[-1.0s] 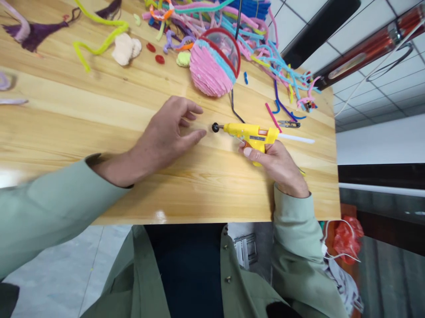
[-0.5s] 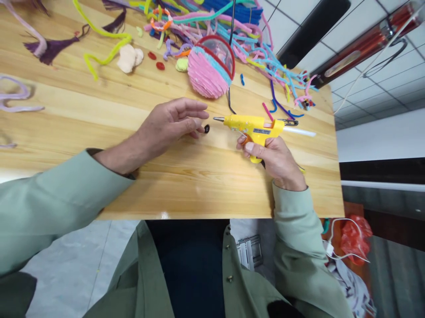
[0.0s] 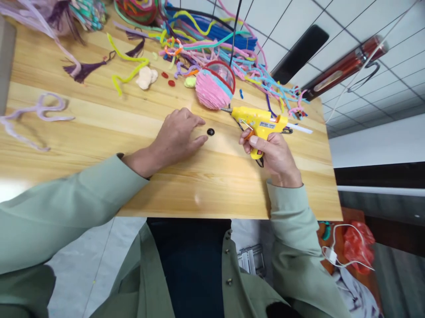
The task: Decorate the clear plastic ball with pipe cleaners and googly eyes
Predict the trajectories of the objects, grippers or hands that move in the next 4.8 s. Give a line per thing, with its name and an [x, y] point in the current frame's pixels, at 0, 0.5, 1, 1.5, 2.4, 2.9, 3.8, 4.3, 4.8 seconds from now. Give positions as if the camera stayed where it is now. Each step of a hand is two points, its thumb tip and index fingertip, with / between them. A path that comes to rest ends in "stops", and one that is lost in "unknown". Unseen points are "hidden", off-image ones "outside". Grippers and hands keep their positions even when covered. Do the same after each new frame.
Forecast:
yellow hot glue gun: [260, 123] [262, 126] [260, 127] [252, 130] stops
black googly eye: [211, 132] [209, 132] [208, 122] [209, 119] [214, 118] stops
left hand: [202, 136]/[202, 126] [203, 134]/[209, 132] [212, 125]/[204, 122] [213, 121]/[202, 119] [217, 118]/[202, 121] [214, 120]/[202, 119] stops
right hand: [245, 137]/[244, 137] [247, 142]/[243, 139] [244, 142]/[241, 140] [239, 145]/[235, 142] stops

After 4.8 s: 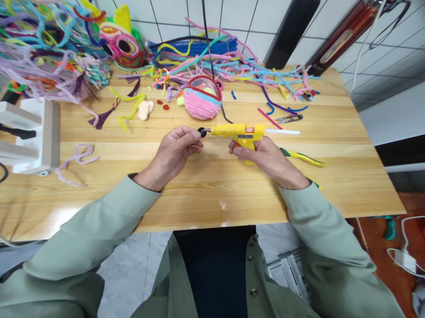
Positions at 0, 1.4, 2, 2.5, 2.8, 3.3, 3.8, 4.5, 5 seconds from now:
yellow hot glue gun: [240, 133] [240, 134] [239, 134] [240, 134] [240, 134] [240, 134] [240, 134] [371, 103] [332, 122]
right hand: [230, 150]/[228, 147] [229, 150]/[228, 148] [229, 151]/[227, 149] [229, 151]/[227, 148] [230, 150]/[228, 148] [229, 151]/[227, 149] [230, 152]/[229, 150] [386, 78]/[343, 111] [328, 119]/[334, 126]

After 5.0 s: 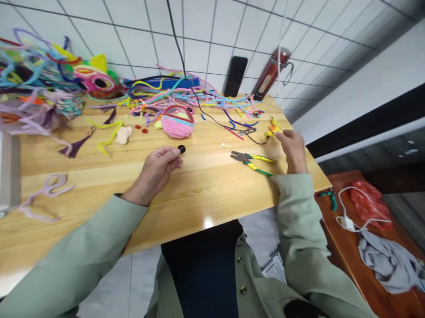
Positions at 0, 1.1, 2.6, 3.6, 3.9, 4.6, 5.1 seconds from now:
black googly eye: [181, 149] [187, 154] [213, 130] [201, 139] [197, 143] [194, 145] [193, 146]
clear plastic ball with pink pipe cleaners and purple ears: [177, 123] [177, 123] [178, 121] [180, 147] [180, 151] stops
left hand: [181, 151]/[174, 152] [186, 157]/[186, 157] [179, 111]/[174, 105] [190, 163]/[169, 132] [189, 167]/[169, 136] [189, 168]/[169, 136] [186, 170]/[168, 136]
right hand: [269, 129]/[274, 133] [184, 160]/[189, 150] [210, 132]/[214, 127] [201, 144]/[197, 140] [198, 146]/[192, 143] stops

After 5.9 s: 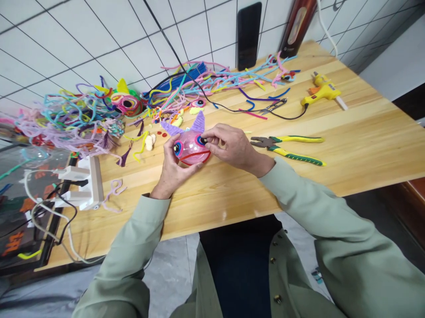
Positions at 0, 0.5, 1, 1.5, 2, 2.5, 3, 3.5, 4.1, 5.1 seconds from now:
black googly eye: [203, 140] [204, 141] [204, 142] [204, 142] [204, 142] [202, 140] [199, 139] [202, 142] [203, 141] [211, 137]
left hand: [203, 166]/[178, 136] [203, 166]/[179, 137] [204, 166]/[179, 137] [203, 168]/[180, 137] [204, 168]/[180, 137] [203, 168]/[180, 137] [203, 167]/[176, 137] [205, 169]/[178, 137] [205, 168]/[178, 137] [213, 170]/[186, 135]
right hand: [207, 143]/[201, 141] [211, 142]/[205, 143] [211, 142]/[206, 143] [211, 142]/[206, 143] [211, 142]/[206, 144] [208, 139]/[207, 141] [202, 131]/[205, 130] [199, 138]/[202, 133] [198, 139]/[200, 133] [202, 133]/[203, 135]

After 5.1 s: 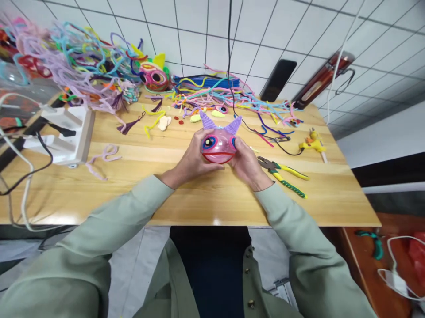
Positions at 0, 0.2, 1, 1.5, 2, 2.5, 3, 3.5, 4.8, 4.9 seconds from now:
black googly eye: [234, 142] [237, 140] hidden hidden hidden hidden hidden [229, 140] [225, 143] [225, 143]
left hand: [223, 171]/[212, 131] [208, 152]/[209, 131] [224, 162]/[213, 133] [223, 159]/[218, 137] [221, 159]/[219, 139] [224, 159]/[217, 137] [223, 161]/[216, 136] [222, 161]/[207, 132] [199, 136]/[203, 134] [201, 137]/[203, 134]
right hand: [234, 136]/[226, 138] [235, 134]/[227, 137] [237, 135]/[235, 133] [216, 147]/[215, 148] [220, 146]/[221, 154] [222, 147]/[223, 156] [231, 142]/[229, 137] [228, 132]/[221, 136] [224, 135]/[219, 140] [224, 136]/[220, 140]

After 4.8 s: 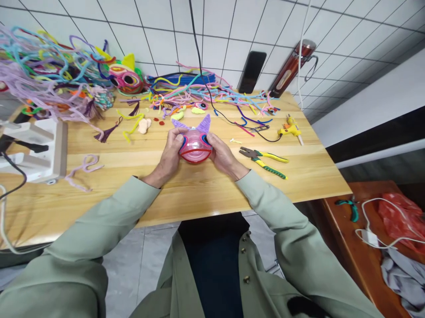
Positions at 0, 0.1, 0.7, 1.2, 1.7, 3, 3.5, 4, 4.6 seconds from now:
black googly eye: [207, 139] [206, 138] [209, 143] [209, 144] [208, 144] hidden hidden hidden [210, 127]
clear plastic ball with pink pipe cleaners and purple ears: [195, 147] [195, 146] [195, 145] [202, 147] [198, 149] [201, 126] [200, 111] [199, 116] [196, 130]
left hand: [179, 135]/[184, 132] [182, 136]/[184, 132] [191, 150]/[193, 130] [198, 169]/[184, 127] [204, 163]/[188, 138] [187, 133]/[184, 138] [201, 137]/[214, 135] [187, 106]/[187, 109] [199, 133]/[189, 119]
right hand: [203, 130]/[200, 136] [202, 132]/[201, 136] [206, 137]/[203, 135] [207, 137]/[202, 132] [199, 146]/[198, 135] [217, 127]/[214, 127] [202, 144]/[197, 128] [205, 113]/[209, 111] [201, 131]/[208, 126]

